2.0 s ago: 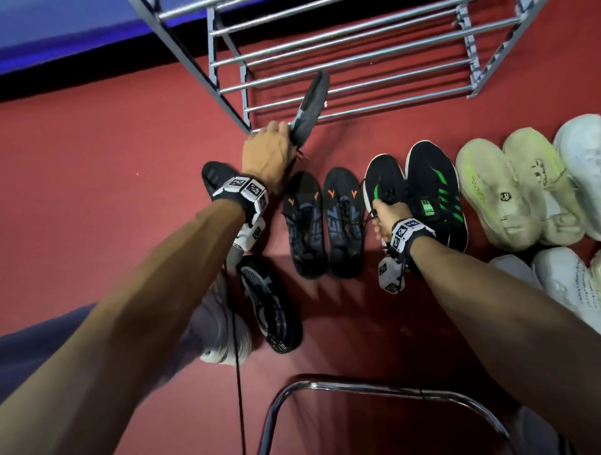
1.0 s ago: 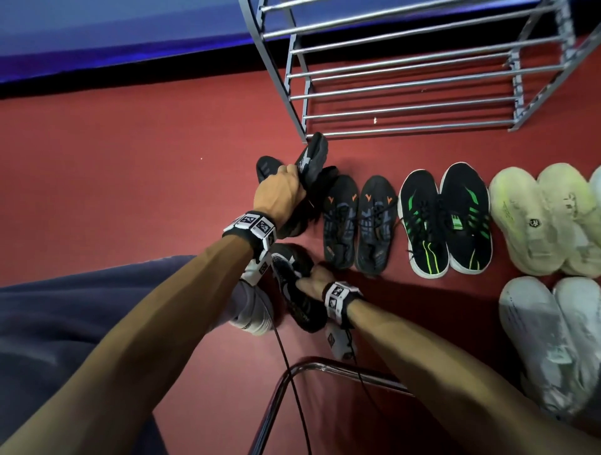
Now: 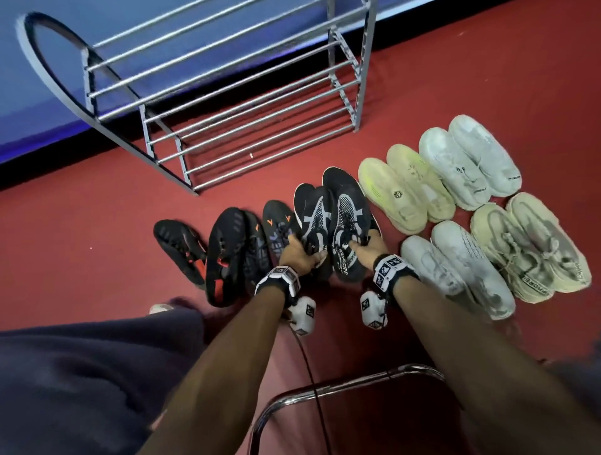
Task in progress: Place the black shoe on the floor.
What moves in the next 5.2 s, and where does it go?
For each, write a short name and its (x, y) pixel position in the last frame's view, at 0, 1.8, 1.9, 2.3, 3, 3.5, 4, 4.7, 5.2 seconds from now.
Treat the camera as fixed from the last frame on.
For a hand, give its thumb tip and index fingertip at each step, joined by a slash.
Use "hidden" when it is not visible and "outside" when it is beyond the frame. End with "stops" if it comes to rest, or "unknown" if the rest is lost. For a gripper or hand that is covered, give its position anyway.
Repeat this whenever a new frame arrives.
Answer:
black shoe with white mesh pattern: (316, 225) hidden (358, 313) (355, 304) (357, 302) (334, 278) stops
black shoe with white mesh pattern: (348, 223) (389, 295) (388, 294) (386, 286) (387, 282) (379, 267) stops
black shoe with red heel tab: (226, 255) (226, 255) (226, 255) (226, 255) (226, 255) (224, 250) (179, 254) (180, 261) (178, 253)
dark shoe with orange toe marks: (254, 251) (254, 251) (254, 251) (254, 251) (254, 251) (254, 251) (254, 251) (249, 241) (235, 241)
dark shoe with orange toe marks: (280, 228) (280, 228) (280, 228) (280, 228) (280, 228) (280, 228) (283, 242) (277, 228) (270, 228)
right hand: (353, 242)/(360, 238) (413, 297)/(412, 289) (409, 296)/(409, 287) (402, 293)/(405, 283) (403, 281)/(407, 276) (303, 258)/(313, 248) (296, 262)/(303, 253) (297, 241)/(299, 240) (214, 258)/(217, 252)

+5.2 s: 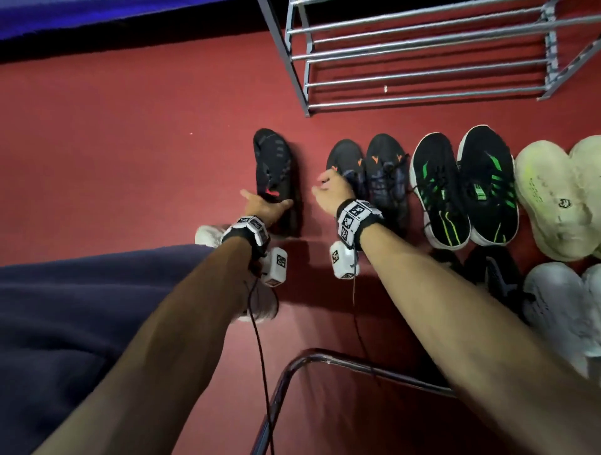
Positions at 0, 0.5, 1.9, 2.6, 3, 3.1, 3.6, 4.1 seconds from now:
black shoe with red heel tab: (273, 171) (327, 163) (264, 172) (268, 182) (270, 180) (270, 183) (271, 183) (270, 187)
black shoe with red heel tab: (291, 202) (273, 167) (287, 167) (286, 171) (285, 175) (286, 177) (287, 177) (283, 183)
left hand: (290, 200)/(252, 196) (295, 191)/(282, 203) (253, 178)/(257, 180) (250, 204)/(254, 184) (276, 202)/(262, 182) (277, 206)/(265, 186) (279, 208)/(267, 187) (261, 201)/(255, 209)
right hand: (310, 191)/(314, 186) (335, 183)/(343, 162) (288, 223)/(293, 201) (281, 227)/(291, 209) (282, 226)/(289, 208) (282, 227)/(286, 209) (288, 225)/(287, 210) (301, 201)/(318, 201)

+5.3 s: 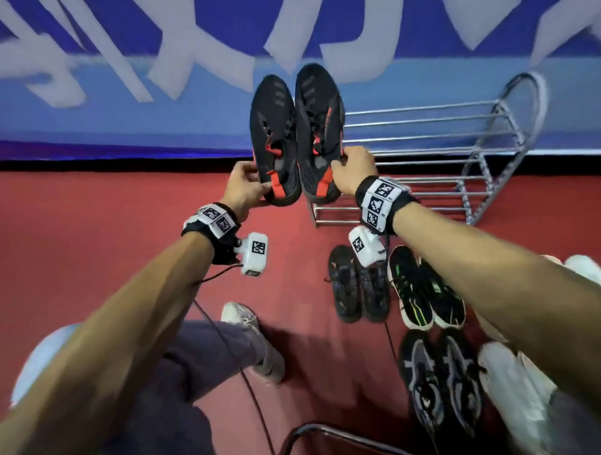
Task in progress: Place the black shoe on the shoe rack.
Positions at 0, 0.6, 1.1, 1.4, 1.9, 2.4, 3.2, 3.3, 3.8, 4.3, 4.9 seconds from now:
black shoe with red heel tab: (275, 141) (343, 72) (337, 110) (322, 136) (325, 131) stops
black shoe with red heel tab: (320, 133) (397, 49) (375, 94) (353, 129) (354, 121) (354, 121) (355, 120) stops
dark shoe with orange toe marks: (375, 289) (375, 289) (375, 289) (375, 289) (375, 289) (375, 289) (375, 289) (375, 289) (375, 289) (375, 289) (370, 277)
left hand: (278, 184)/(263, 172) (338, 104)/(344, 100) (339, 128)/(339, 127) (325, 152)/(326, 150) (327, 147)/(325, 138) (324, 149)/(328, 135) (331, 149)/(326, 142) (331, 147)/(316, 142) (331, 122)/(327, 126) (324, 230)/(315, 230) (346, 297)/(344, 299)
right hand: (334, 163)/(336, 170) (414, 75)/(401, 74) (387, 107)/(381, 101) (365, 132)/(368, 133) (368, 124)/(369, 121) (357, 136)/(363, 133) (363, 137)/(384, 125) (361, 138)/(383, 124) (362, 149)/(370, 157) (367, 267)/(377, 268) (371, 282)/(382, 279)

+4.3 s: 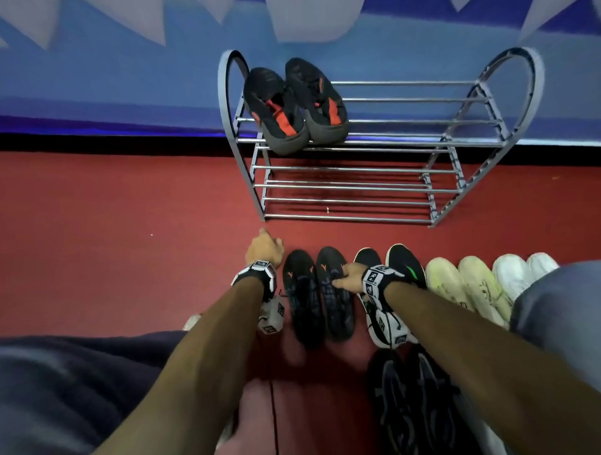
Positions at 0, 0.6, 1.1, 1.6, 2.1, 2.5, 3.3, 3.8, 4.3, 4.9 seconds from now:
dark shoe with orange toe marks: (302, 296) (301, 289) (326, 263) (372, 105) (435, 38) (392, 59) (390, 77) (392, 91) (386, 86) (380, 91)
dark shoe with orange toe marks: (335, 293) (334, 290) (359, 263) (465, 108) (520, 36) (437, 68) (441, 82) (432, 104) (432, 94) (432, 96)
left hand: (277, 239)/(266, 238) (306, 316)/(304, 316) (325, 300)/(332, 284) (365, 177)/(345, 150) (409, 60)/(404, 60) (377, 57)/(365, 42) (368, 81)/(371, 88) (368, 116)/(375, 105) (381, 126)/(379, 105) (383, 126)/(359, 123)
right hand: (331, 285)/(342, 281) (335, 297)/(347, 293) (361, 270)/(364, 265) (459, 126)/(459, 121) (478, 66)/(497, 51) (416, 87)/(438, 86) (430, 100)/(439, 99) (419, 128)/(423, 124) (424, 114)/(430, 110) (422, 123)/(429, 112)

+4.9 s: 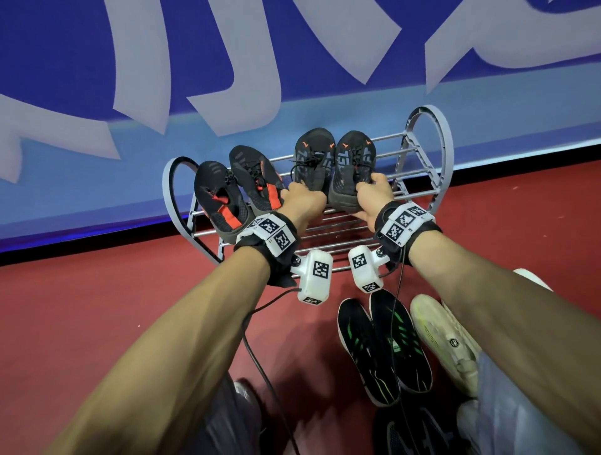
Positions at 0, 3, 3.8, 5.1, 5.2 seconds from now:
black shoe with white mesh pattern: (393, 433) (381, 308) (332, 156) (314, 127) (318, 126)
black shoe with white mesh pattern: (432, 432) (442, 315) (379, 166) (385, 102) (385, 108)
dark shoe with orange toe marks: (313, 165) (312, 205) stops
dark shoe with orange toe marks: (352, 171) (354, 147) stops
left hand: (322, 196)/(304, 193) (370, 332)/(382, 329) (355, 168)/(358, 172) (297, 100)/(312, 111) (302, 102)/(315, 116)
right hand: (356, 187)/(362, 173) (464, 283)/(465, 269) (364, 152)/(382, 84) (380, 112)/(389, 111) (390, 122)/(384, 118)

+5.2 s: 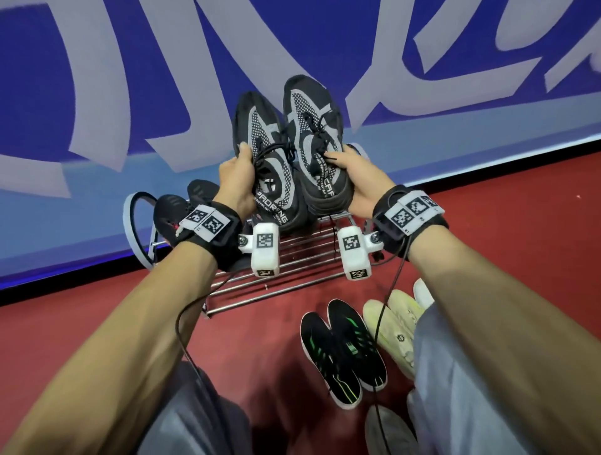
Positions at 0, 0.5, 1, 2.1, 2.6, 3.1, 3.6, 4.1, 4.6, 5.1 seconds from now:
black shoe with white mesh pattern: (268, 161) (287, 154) (290, 158) (324, 180) (325, 187) stops
black shoe with white mesh pattern: (317, 147) (336, 147) (342, 164) (348, 193) (351, 195) (354, 193) stops
left hand: (252, 145)/(264, 155) (291, 154)/(303, 169) (299, 166)/(290, 165) (317, 189)/(323, 188) (313, 189)/(315, 199) (316, 192)/(304, 192) (316, 190)/(312, 198) (319, 191)/(304, 187) (329, 232)/(324, 238) (309, 311)/(298, 312)
right hand: (320, 159)/(316, 155) (342, 157)/(322, 156) (349, 167)/(332, 169) (359, 199)/(363, 200) (360, 200)/(364, 209) (366, 210)/(363, 211) (370, 203)/(371, 203) (367, 201)/(374, 200) (340, 220)/(344, 227) (353, 329)/(364, 330)

